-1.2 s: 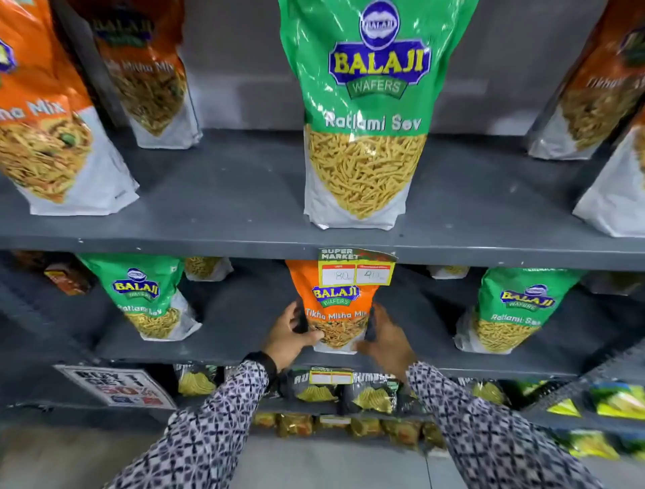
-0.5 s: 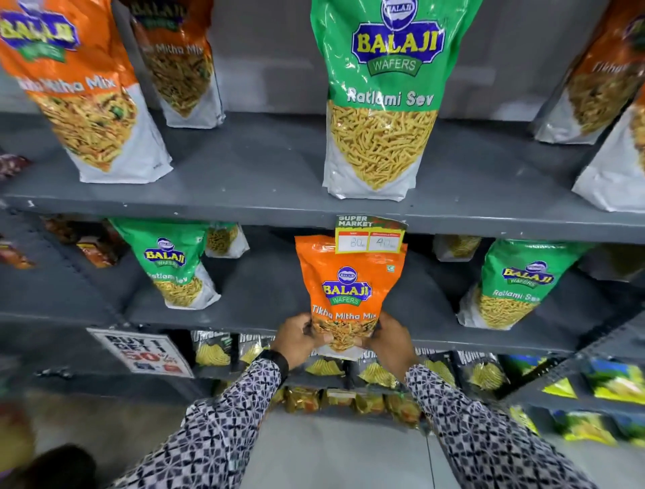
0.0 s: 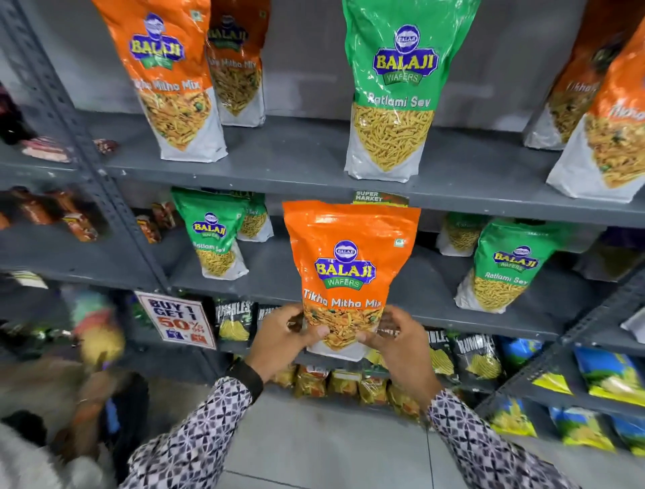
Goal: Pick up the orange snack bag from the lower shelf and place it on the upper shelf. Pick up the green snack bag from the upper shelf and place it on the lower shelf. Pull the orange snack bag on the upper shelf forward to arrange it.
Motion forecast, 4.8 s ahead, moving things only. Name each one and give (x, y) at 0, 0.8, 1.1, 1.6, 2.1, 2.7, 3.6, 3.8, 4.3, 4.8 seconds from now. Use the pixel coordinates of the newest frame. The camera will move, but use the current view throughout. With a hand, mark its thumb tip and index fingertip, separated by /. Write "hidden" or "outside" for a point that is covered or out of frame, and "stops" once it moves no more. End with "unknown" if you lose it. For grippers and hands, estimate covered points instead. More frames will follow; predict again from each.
orange Balaji Tikha Mitha Mix bag: (346, 279) (277, 71) (284, 85) (282, 84) (282, 84) (282, 84) (282, 84) (282, 84) (282, 84) (288, 82)
green Balaji Ratlami Sev bag: (400, 86) (400, 86) (400, 86) (400, 86) (409, 72) (368, 241) (358, 257) (358, 256) (353, 245) (353, 245)
left hand: (327, 327)/(321, 315) (274, 127)/(269, 118) (281, 135)/(272, 122) (359, 136)/(342, 109) (379, 141)/(365, 105) (344, 286)/(335, 255) (343, 284)/(334, 261) (343, 285)/(334, 260) (280, 198)/(278, 186) (285, 147)/(271, 115)
right hand: (356, 336)/(368, 314) (303, 127)/(312, 109) (307, 140)/(315, 114) (409, 127)/(438, 100) (413, 139)/(436, 108) (373, 289)/(390, 264) (368, 287)/(379, 269) (365, 288)/(379, 270) (334, 215)/(340, 206) (307, 153)/(325, 123)

